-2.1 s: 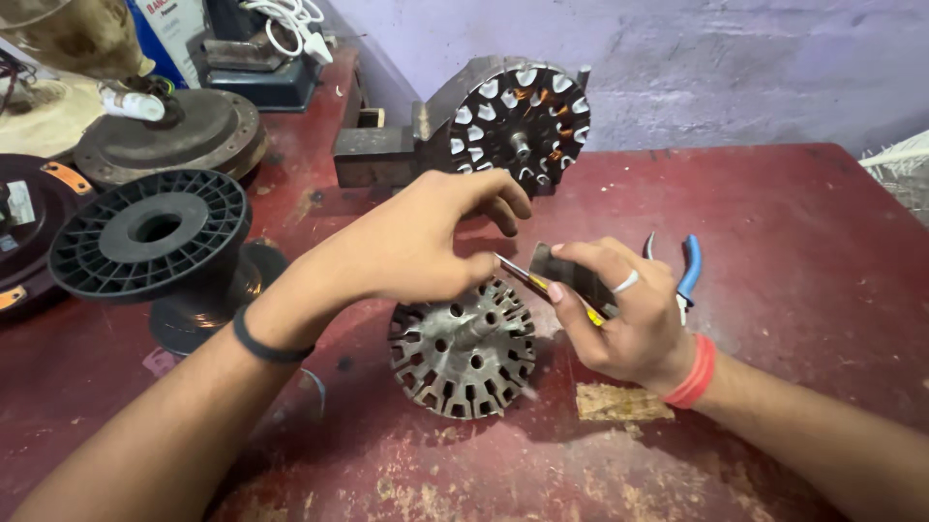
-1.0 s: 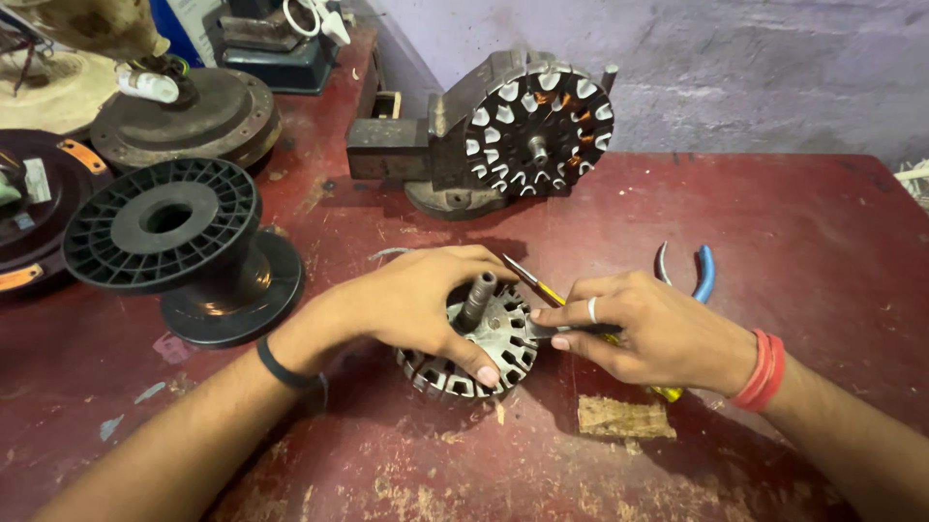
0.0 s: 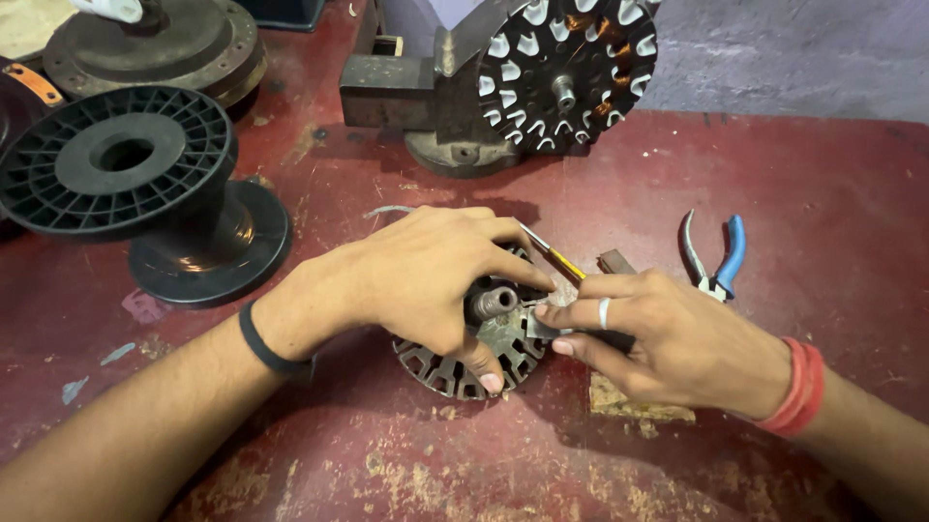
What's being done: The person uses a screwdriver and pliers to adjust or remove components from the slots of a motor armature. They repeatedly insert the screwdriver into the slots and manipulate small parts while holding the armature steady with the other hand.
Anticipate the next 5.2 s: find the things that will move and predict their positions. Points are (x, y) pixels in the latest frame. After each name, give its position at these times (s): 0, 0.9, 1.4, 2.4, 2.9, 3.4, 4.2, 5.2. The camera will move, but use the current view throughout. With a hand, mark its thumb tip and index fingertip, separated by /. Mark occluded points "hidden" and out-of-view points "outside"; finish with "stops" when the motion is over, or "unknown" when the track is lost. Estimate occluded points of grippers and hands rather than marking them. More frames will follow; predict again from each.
flat serrated metal saw blade: (598, 336) (591, 355) (594, 359) (586, 366) (587, 371) (599, 374) stops
left hand: (486, 393)/(545, 285) (484, 397)/(538, 298) (485, 395)/(541, 288) (490, 392)/(542, 274) (490, 393)/(538, 277) (494, 391)/(540, 275) (492, 389)/(538, 272) (498, 385)/(535, 267)
right hand: (566, 355)/(542, 324) (558, 367)/(538, 334) (560, 371)/(542, 339) (554, 370)/(536, 337) (549, 369)/(535, 334) (547, 373)/(527, 332) (560, 374)/(544, 341) (550, 359)/(533, 321)

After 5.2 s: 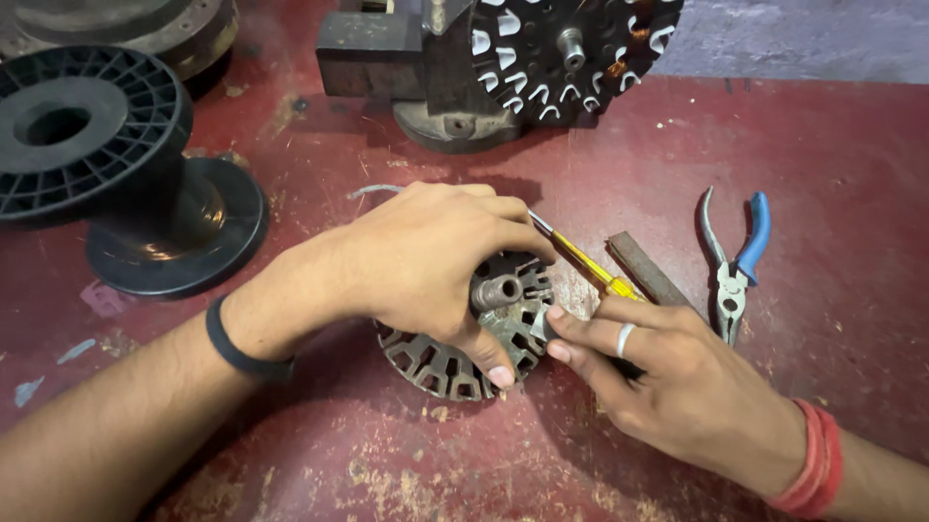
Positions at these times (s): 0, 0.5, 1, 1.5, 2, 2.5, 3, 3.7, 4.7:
flat serrated metal saw blade: (613, 361) (593, 336) (608, 351) (614, 352) (608, 342) (608, 340) (616, 341) (605, 337) (615, 348)

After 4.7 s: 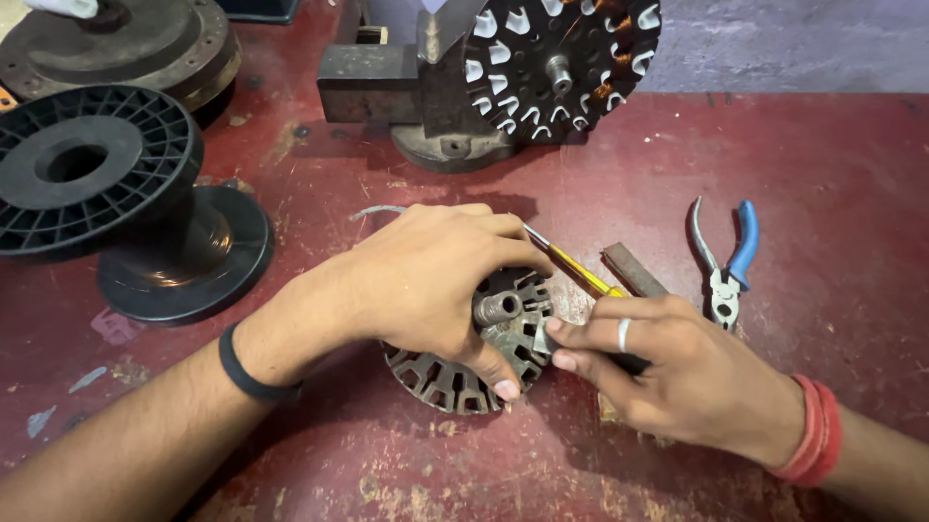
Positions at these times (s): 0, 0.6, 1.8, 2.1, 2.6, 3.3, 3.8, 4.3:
flat serrated metal saw blade: (613, 360) (615, 358) (609, 359) (611, 364) (703, 310) (599, 402) (529, 464) (599, 459)
yellow-handled screwdriver: (613, 294) (613, 294) (613, 294) (613, 294) (613, 294) (613, 294) (613, 294) (593, 290)
right hand: (566, 366)/(547, 331) (565, 368)/(546, 342) (552, 364)/(534, 333) (546, 367)/(529, 336) (711, 329)/(739, 268) (654, 431)/(638, 393) (575, 482)/(547, 442) (584, 296)/(562, 282)

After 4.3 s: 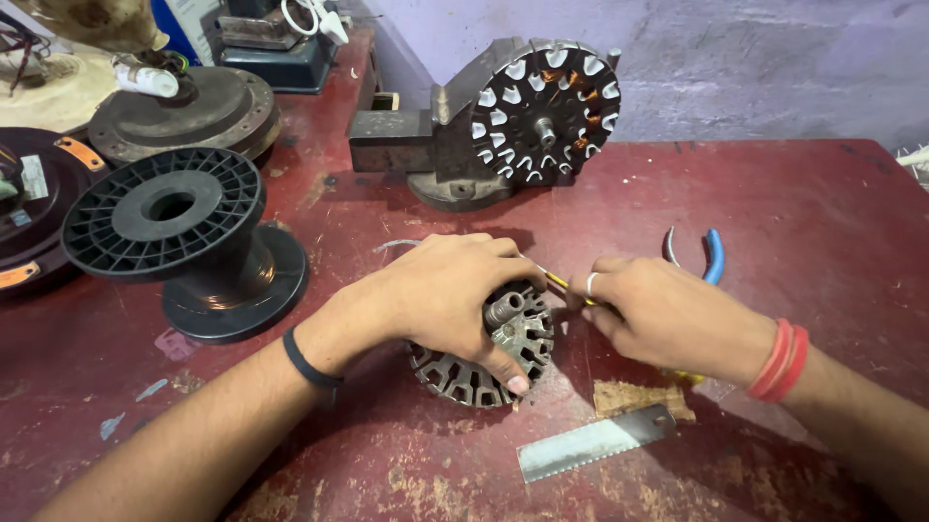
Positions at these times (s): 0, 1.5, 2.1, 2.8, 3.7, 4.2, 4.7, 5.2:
yellow-handled screwdriver: (595, 304) (730, 240) (707, 259) (703, 383) (682, 448) (681, 442) (668, 455) (666, 450)
left hand: (517, 395)/(545, 291) (527, 299)/(535, 276) (542, 298)/(527, 280) (535, 287)/(527, 281) (546, 304)/(516, 276) (546, 302)/(515, 278) (544, 298)/(517, 278) (543, 295)/(519, 277)
right hand: (591, 314)/(571, 301) (642, 268)/(658, 255) (610, 289)/(622, 278) (583, 342)/(577, 325) (563, 356)/(586, 360) stops

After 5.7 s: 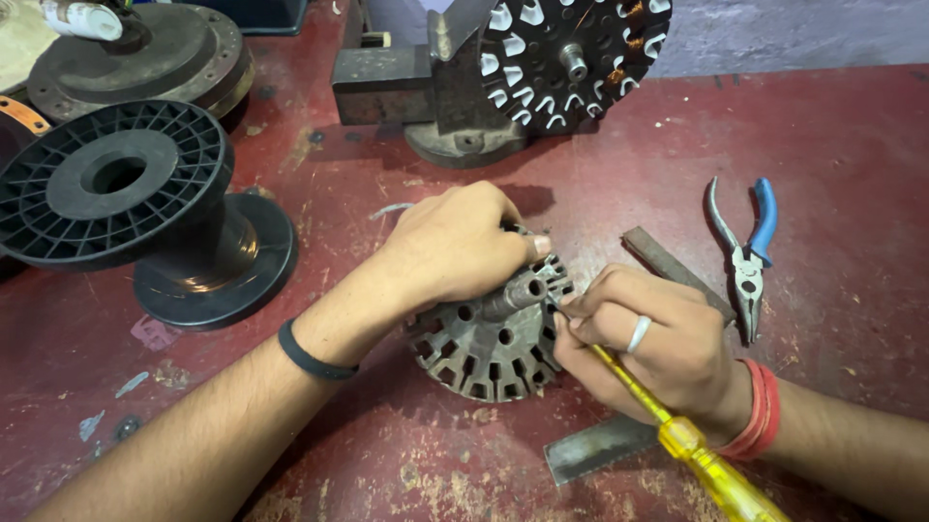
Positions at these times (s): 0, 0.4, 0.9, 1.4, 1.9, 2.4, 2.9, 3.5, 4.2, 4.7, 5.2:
yellow-handled screwdriver: (682, 438) (689, 440) (693, 422) (696, 411) (710, 396) (703, 399) (704, 395) (693, 413) (741, 244) (740, 244) (766, 279)
left hand: (545, 249)/(513, 245) (549, 249)/(513, 247) (549, 251)/(512, 244) (546, 249)/(510, 244) (545, 248)/(511, 239) (543, 249)/(511, 241) (544, 250)/(512, 244) (544, 249)/(513, 243) (545, 249)/(514, 240) (542, 259)/(524, 236) (548, 261)/(537, 246)
right hand: (557, 324)/(583, 329) (559, 325)/(587, 334) (557, 310)/(581, 331) (566, 312)/(586, 321) (572, 303)/(600, 311) (565, 314)/(591, 322) (570, 304)/(593, 314) (561, 304)/(585, 321) (587, 279)/(573, 270) (585, 275)/(584, 277) (587, 288)/(591, 283)

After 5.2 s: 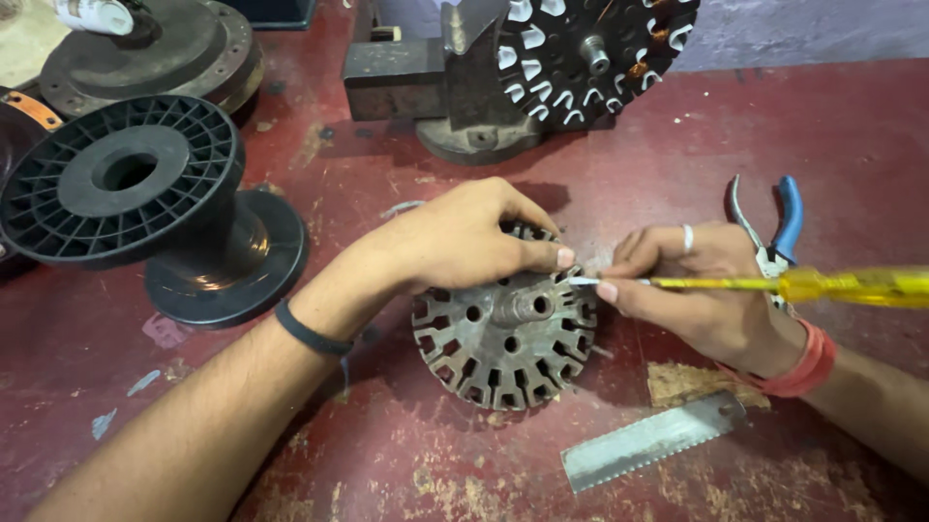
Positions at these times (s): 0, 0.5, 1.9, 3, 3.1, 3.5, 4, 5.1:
yellow-handled screwdriver: (798, 286) (799, 320) (797, 337) (789, 345) (792, 347) (804, 348) (792, 343) (786, 375)
right hand: (605, 290)/(610, 285) (606, 305)/(610, 302) (601, 306)/(612, 304) (597, 307)/(612, 311) (596, 308)/(615, 309) (602, 308)/(621, 310) (599, 307)/(614, 306) (592, 312)/(616, 308)

